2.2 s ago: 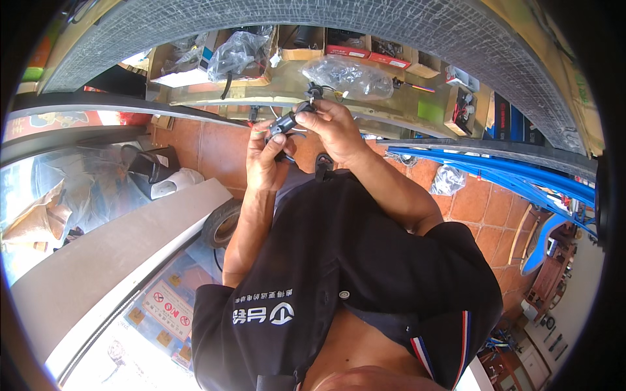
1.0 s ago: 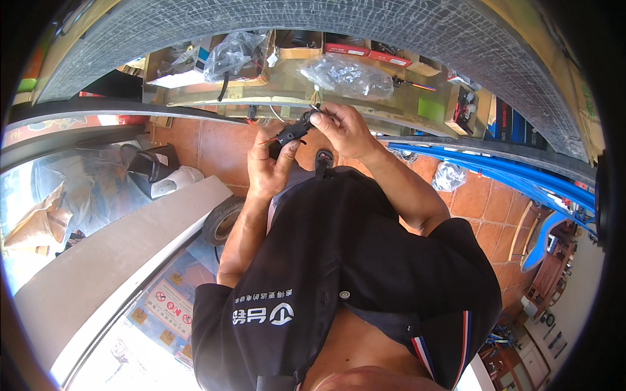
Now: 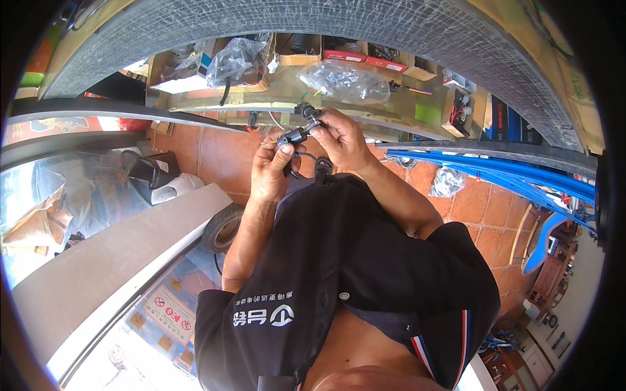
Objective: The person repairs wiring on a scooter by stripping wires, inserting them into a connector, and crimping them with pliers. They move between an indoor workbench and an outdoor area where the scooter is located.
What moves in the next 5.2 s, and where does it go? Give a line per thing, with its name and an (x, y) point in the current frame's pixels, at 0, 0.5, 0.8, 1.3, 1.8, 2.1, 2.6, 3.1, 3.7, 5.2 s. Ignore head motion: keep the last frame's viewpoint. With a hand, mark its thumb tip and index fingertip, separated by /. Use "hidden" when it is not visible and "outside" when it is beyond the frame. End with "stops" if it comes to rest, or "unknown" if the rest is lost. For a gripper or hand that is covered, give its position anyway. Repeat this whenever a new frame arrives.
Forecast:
black ignition lock with colored wires: (307, 112) (323, 91) (328, 87) (279, 130) (286, 127) (284, 127) (279, 131) (304, 126) (336, 127) (309, 122)
small black cylindrical switch part: (292, 138) (286, 128) (261, 124) (256, 115) (263, 109) (263, 108) (254, 111) (268, 113) (299, 81) (299, 81)
left hand: (292, 147)/(291, 132) (277, 139)/(284, 126) (244, 130)/(267, 122) (241, 121)/(276, 105) (248, 116)/(281, 101) (247, 114)/(274, 102) (237, 120)/(275, 100) (248, 119)/(282, 101) (287, 93)/(288, 94) (301, 126)/(297, 105)
right hand: (313, 130)/(312, 127) (320, 124)/(313, 119) (333, 131)/(328, 132) (302, 174)/(301, 163) (291, 154)/(302, 129) (294, 143)/(296, 123) (286, 149)/(293, 132) (302, 139)/(299, 118) (332, 140)/(331, 126) (311, 137)/(313, 119)

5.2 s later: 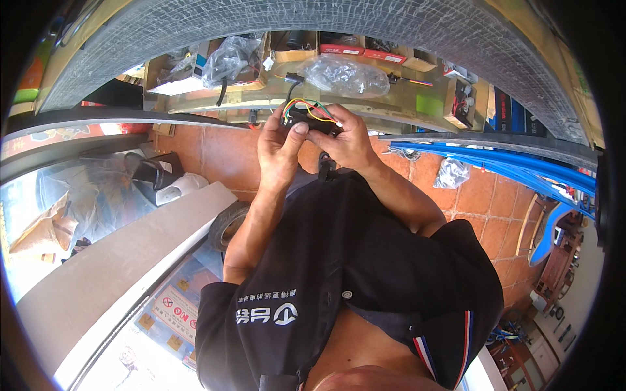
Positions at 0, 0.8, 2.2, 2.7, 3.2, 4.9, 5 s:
black ignition lock with colored wires: (307, 119) (301, 119) (307, 114) (306, 113) (296, 108) (294, 114) (287, 114)
left hand: (299, 123)/(294, 102) (283, 122)/(291, 105) (289, 124)/(292, 109) (280, 118)/(292, 99) (271, 112)/(284, 93) (275, 118)/(281, 103) (262, 116)/(275, 102)
right hand: (309, 134)/(311, 116) (302, 137)/(308, 109) (309, 126)/(310, 111) (307, 125)/(311, 105) (307, 122)/(308, 98) (316, 119)/(316, 117) (318, 125)/(313, 109)

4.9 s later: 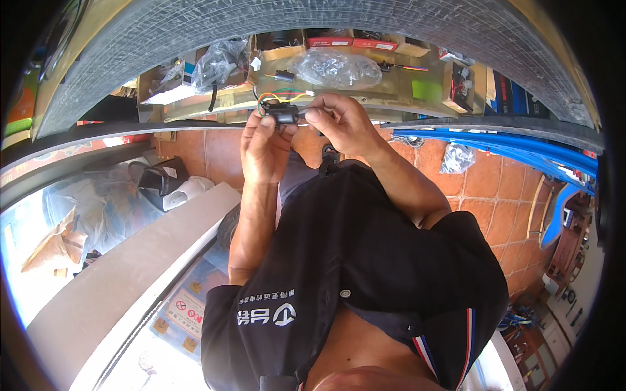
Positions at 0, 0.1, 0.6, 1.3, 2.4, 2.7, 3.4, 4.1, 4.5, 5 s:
black ignition lock with colored wires: (284, 113) (277, 114) (278, 119) (294, 118) (329, 88) (318, 82) (300, 87) (287, 163) (276, 171) (313, 91)
clear plastic bag with lock parts: (335, 69) (335, 69) (335, 69) (335, 69) (335, 69) (326, 63) (329, 63) (331, 63) (319, 67) (326, 62)
left hand: (265, 120)/(269, 103) (252, 119)/(265, 103) (259, 120)/(269, 103) (265, 124)/(270, 113) (338, 81)/(334, 83) (335, 75)/(332, 80) (306, 80)/(308, 86) (284, 143)/(288, 147) (269, 155)/(274, 155) (324, 84)/(313, 86)
right hand: (306, 117)/(307, 114) (307, 123)/(303, 107) (293, 135)/(290, 110) (320, 114)/(317, 109) (366, 83)/(369, 73) (335, 76)/(335, 56) (394, 73)/(393, 62) (408, 71)/(407, 61) (363, 58)/(362, 47) (394, 66)/(398, 56)

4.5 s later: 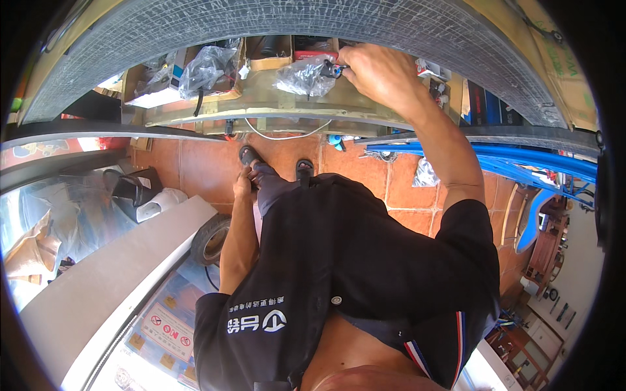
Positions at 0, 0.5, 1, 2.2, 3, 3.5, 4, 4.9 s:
black ignition lock with colored wires: (252, 183) (296, 102) (304, 89) (268, 215) (270, 267) (299, 248) (300, 253) (254, 203)
clear plastic bag with lock parts: (307, 77) (313, 74) (310, 78) (327, 71) stops
small black ring cap: hidden hidden hidden (248, 205) (248, 205) (248, 205) (262, 217) hidden
left hand: (246, 167)/(251, 167) (308, 95)/(296, 98) (314, 83)/(308, 93) (260, 209)/(264, 206) (265, 262)/(264, 259) (297, 250)/(297, 247) (297, 254)/(298, 251) (239, 203)/(256, 195)
right hand: (350, 71)/(349, 61) (379, 79)/(383, 70) (370, 87)/(372, 77) (316, 188)/(313, 181) (361, 104)/(367, 99) (269, 201)/(267, 197) (270, 215)/(270, 215) (255, 209)/(246, 182)

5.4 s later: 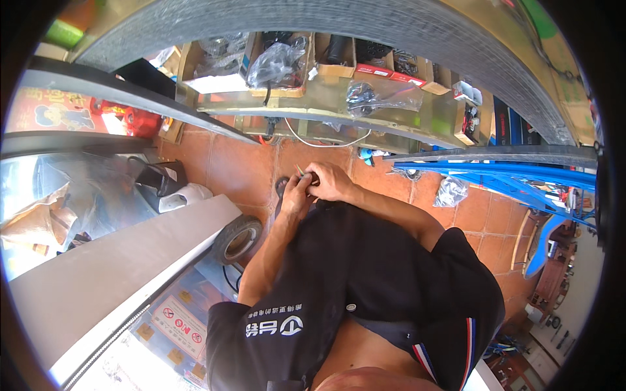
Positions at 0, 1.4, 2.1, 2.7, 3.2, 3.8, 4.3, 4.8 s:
black ignition lock with colored wires: (309, 179) (250, 185) (279, 169) (280, 170) (284, 161) (292, 140) (302, 142) (299, 136)
clear plastic bag with lock parts: (381, 99) (405, 104) (393, 101) (384, 98) (372, 103) (356, 119) (358, 119) (362, 121)
left hand: (308, 175)/(313, 172) (245, 173)/(250, 176) (277, 155)/(282, 158) (277, 156)/(281, 160) (285, 145)/(288, 147) (297, 121)/(308, 112) (313, 124)/(319, 119) (308, 121)/(314, 115)
right hand: (308, 186)/(310, 173) (381, 114)/(379, 76) (396, 92)/(398, 86) (400, 96)/(393, 73) (386, 103)/(381, 80) (380, 111)/(353, 100) (381, 113)/(351, 105) (364, 131)/(357, 107)

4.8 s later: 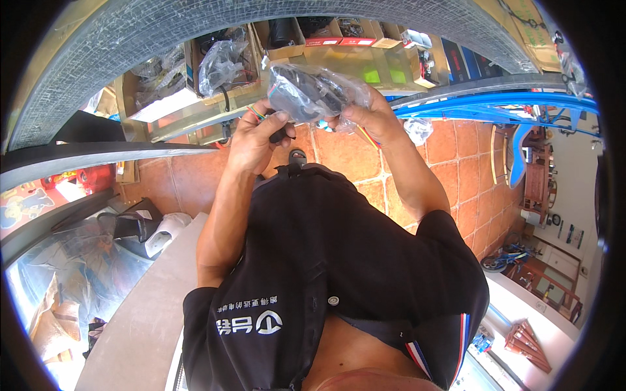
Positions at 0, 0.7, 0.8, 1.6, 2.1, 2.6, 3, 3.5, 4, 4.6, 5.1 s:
black ignition lock with colored wires: (277, 132) (295, 135) (294, 136) (283, 126) (282, 143) (279, 138) (277, 134) (274, 129) (271, 126) (264, 119) (267, 122)
clear plastic bag with lock parts: (315, 93) (309, 78) (307, 79) (314, 91) (293, 113) (285, 129) (289, 135) (297, 84) (305, 86) (311, 84) (315, 84)
left hand: (282, 114)/(285, 106) (302, 113)/(307, 110) (300, 113)/(305, 109) (309, 123)/(306, 116) (267, 116)/(296, 105) (265, 123)/(284, 104) (245, 114)/(270, 96) (274, 106)/(283, 101) (273, 98)/(278, 104) (291, 111)/(281, 94) (274, 108)/(276, 91)
right hand: (347, 108)/(329, 85) (344, 95)/(326, 82) (344, 98)/(326, 84) (336, 102)/(318, 79) (330, 115)/(332, 104) (319, 135)/(327, 122) (322, 136)/(328, 119) (329, 106)/(316, 97) (337, 104)/(325, 118) (345, 108)/(333, 118) (340, 123)/(329, 115)

